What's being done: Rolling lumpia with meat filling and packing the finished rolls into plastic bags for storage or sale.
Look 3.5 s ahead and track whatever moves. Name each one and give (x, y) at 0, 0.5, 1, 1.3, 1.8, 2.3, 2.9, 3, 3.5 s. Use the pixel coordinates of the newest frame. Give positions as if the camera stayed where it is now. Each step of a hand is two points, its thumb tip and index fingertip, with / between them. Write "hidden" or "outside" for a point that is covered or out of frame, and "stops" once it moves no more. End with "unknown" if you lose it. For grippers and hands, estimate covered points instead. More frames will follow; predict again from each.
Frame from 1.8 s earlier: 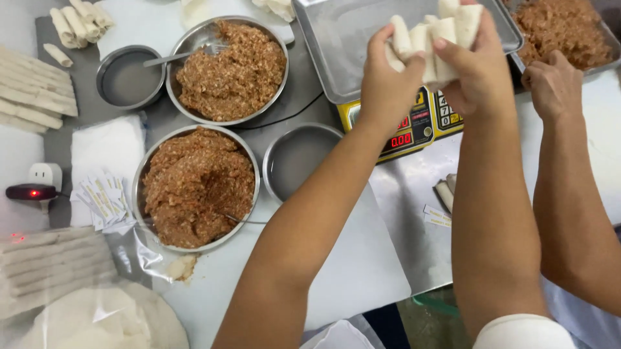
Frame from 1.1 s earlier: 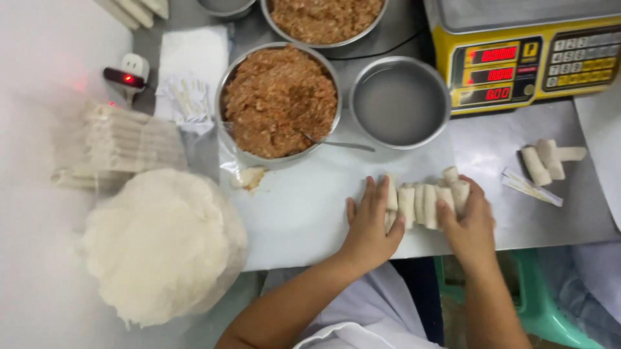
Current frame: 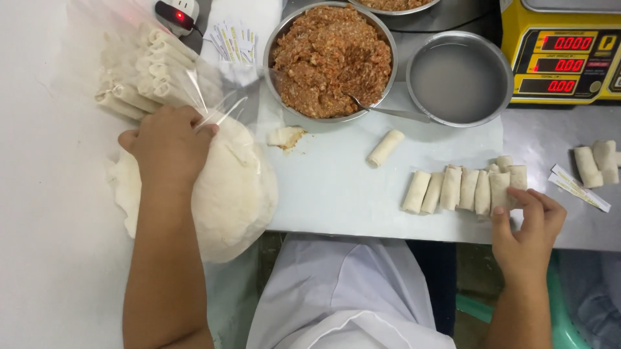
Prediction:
clear plastic bag: (199, 97) (336, 164) (394, 209) (330, 202) (197, 203) (194, 200) (274, 222) (268, 229) (257, 232)
torn lumpia scrap: (286, 138) (286, 138) (286, 138) (286, 138) (277, 136) (269, 124) (259, 109) stops
left hand: (205, 122)/(201, 131) (323, 252)/(335, 227) (366, 232)/(353, 202) (283, 221)/(289, 222) (166, 242)/(168, 244) (162, 242)/(169, 241) (289, 249)/(259, 272) (277, 262)/(240, 290) (266, 264)/(226, 294)
right hand: (502, 211)/(511, 191) (414, 251)/(405, 190) (389, 237)/(368, 232) (347, 246)/(341, 218) (288, 152)/(287, 134) (260, 118)/(259, 120) (329, 194)/(327, 169) (317, 181)/(321, 152) (313, 160)/(304, 131)

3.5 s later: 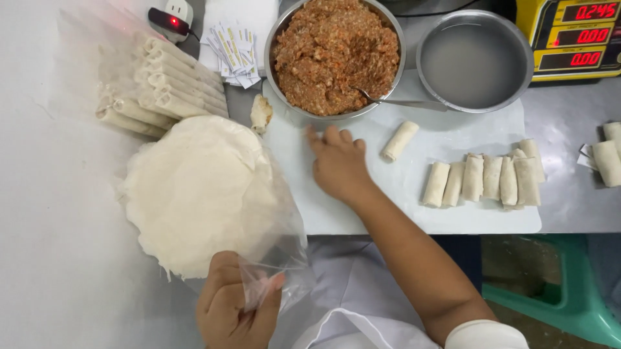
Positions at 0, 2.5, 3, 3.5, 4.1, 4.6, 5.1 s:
clear plastic bag: (272, 242) hidden hidden (326, 232) (387, 233) (425, 236) (436, 202)
lumpia roll: (607, 163) outside outside (543, 197) stops
right hand: (322, 159)/(309, 129) (607, 184)/outside outside (540, 221)/(544, 217) (413, 242)/(440, 226) (412, 271)/(395, 257) (412, 230)/(389, 211)

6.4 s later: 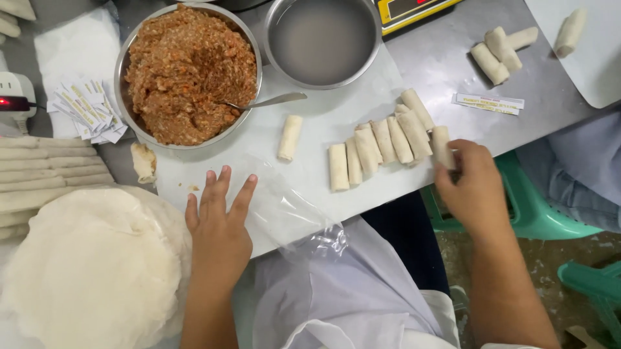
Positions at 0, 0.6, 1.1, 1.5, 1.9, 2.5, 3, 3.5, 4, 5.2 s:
lumpia roll: (442, 147) (266, 241) (236, 213) (262, 223) (267, 234) (275, 248) (287, 221) (293, 233) (285, 242) (281, 257)
lumpia roll: (289, 138) (289, 138) (306, 138) (287, 202) (291, 213) (293, 225) (315, 209) (319, 209) (308, 221) (302, 237)
lumpia roll: hidden hidden (349, 144) (349, 144) (349, 144) (349, 144) (349, 144) (349, 144) (349, 144) (316, 216)
left hand: (221, 225)/(252, 180) (274, 229)/(275, 219) (239, 210)/(245, 189) (270, 224)/(272, 195) (282, 237)/(276, 192) (282, 228)/(286, 184) (289, 228)/(285, 190) (298, 237)/(294, 196) (302, 247)/(293, 191) (302, 233)/(319, 188)
right hand: (440, 169)/(451, 147) (320, 213)/(303, 203) (306, 153)/(301, 140) (292, 217)/(283, 182) (296, 260)/(291, 198) (312, 241)/(293, 211) (331, 228)/(322, 193) (335, 229)/(330, 193) (316, 251)/(317, 207) (338, 221)/(324, 191)

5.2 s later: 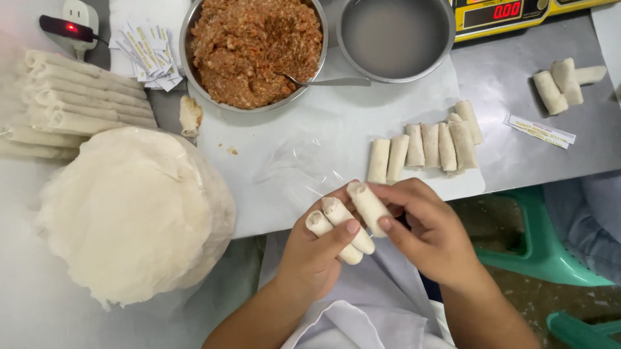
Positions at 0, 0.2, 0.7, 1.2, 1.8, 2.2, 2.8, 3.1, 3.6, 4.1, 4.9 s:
lumpia roll: (334, 238) (331, 243) (330, 246) (306, 244) (310, 239) (317, 241) (314, 243) (313, 240) (318, 241) (323, 244) (321, 249)
lumpia roll: (348, 225) (346, 230) (346, 235) (319, 232) (323, 228) (331, 230) (327, 232) (326, 229) (331, 230) (336, 233) (336, 238)
lumpia roll: (369, 207) (361, 216) (361, 223) (333, 222) (338, 216) (346, 219) (341, 221) (341, 219) (347, 219) (352, 223) (351, 229)
lumpia roll: (397, 158) (397, 158) (397, 158) (397, 158) (379, 159) (360, 202) (399, 154) (379, 165) stops
lumpia roll: (463, 144) (463, 144) (463, 144) (463, 144) (463, 144) (463, 144) (463, 144) (463, 144) (458, 150) (366, 208) (357, 220)
left hand: (356, 220)/(370, 182) (353, 227)/(359, 188) (353, 231)/(357, 192) (321, 223)/(326, 193) (328, 220)/(330, 189) (336, 222)/(341, 191) (331, 224)/(335, 192) (331, 223)/(335, 192) (337, 222)/(340, 194) (346, 224)/(359, 198) (343, 229)/(350, 191)
right hand: (382, 217)/(374, 186) (377, 228)/(367, 194) (386, 238)/(368, 204) (400, 175)/(401, 157) (384, 174)/(388, 155) (373, 208)/(358, 194) (401, 172)/(407, 150) (458, 149)/(477, 128) (451, 157)/(459, 139) (372, 218)/(368, 190) (383, 263)/(367, 197)

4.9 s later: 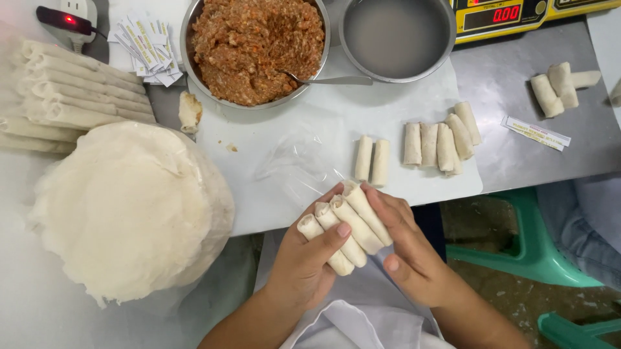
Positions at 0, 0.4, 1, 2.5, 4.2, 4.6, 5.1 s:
clear plastic bag: (305, 170) (305, 170) (319, 199) (299, 198) (353, 173) (351, 189) (375, 217)
lumpia roll: (325, 245) (346, 209) (406, 311) hidden (334, 160) (299, 185) (297, 204)
lumpia roll: (341, 235) (364, 198) (401, 293) hidden (344, 153) (311, 173) (305, 193)
lumpia roll: (356, 225) (380, 187) (396, 278) hidden (351, 147) (322, 164) (313, 183)
lumpia roll: (368, 213) (392, 168) (389, 264) hidden hidden (336, 151) (323, 172)
left hand: (348, 225)/(353, 188) (377, 192)/(372, 138) (334, 240)/(323, 244) (347, 222)/(359, 226) (376, 241)/(389, 246) (396, 257)/(404, 265) (343, 184)/(335, 179)
right hand: (388, 259)/(371, 194) (357, 242)/(401, 148) (431, 309)/(380, 252) (356, 261)/(360, 202) (357, 170)/(357, 136) (324, 194)/(344, 135) (342, 228)/(338, 190)

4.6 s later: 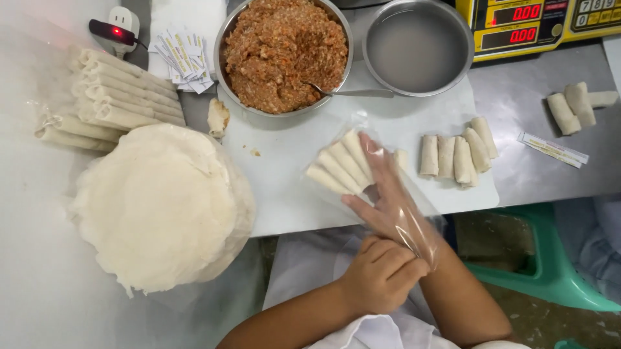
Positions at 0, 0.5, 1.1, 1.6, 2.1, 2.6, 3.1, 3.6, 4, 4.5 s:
clear plastic bag: (374, 189) (391, 221) (362, 214) (352, 205) (350, 207) (354, 208) (356, 209) (369, 208) stops
lumpia roll: (328, 180) (322, 201) (317, 218) (310, 212) (304, 212) (310, 210) stops
lumpia roll: (339, 171) (330, 191) (322, 209) (317, 202) (312, 203) (317, 201) stops
lumpia roll: (349, 163) (337, 183) (326, 201) (323, 193) (318, 194) (323, 191) stops
lumpia roll: (360, 153) (345, 174) (332, 193) (328, 185) (322, 184) (328, 182) stops
lumpia roll: (463, 160) (463, 160) (463, 160) (463, 160) (463, 160) (463, 160) (463, 160) (463, 160) (465, 156) (372, 195)
left hand: (413, 259)/(421, 267) (363, 187)/(354, 182) (341, 143)/(336, 156) (403, 261)/(385, 253) (388, 257)/(390, 270) (392, 261)/(394, 262) (394, 271)/(392, 283) (380, 184)/(395, 180) (413, 197)/(414, 191) (372, 182)/(375, 183)
right hand: (345, 195)/(367, 140) (356, 233)/(353, 197) (335, 233)/(326, 183) (328, 221)/(325, 176) (320, 224)/(322, 174) (341, 233)/(335, 191) (342, 225)/(341, 231) (466, 209)/(463, 202) (466, 173)/(474, 155) (479, 165)/(483, 158)

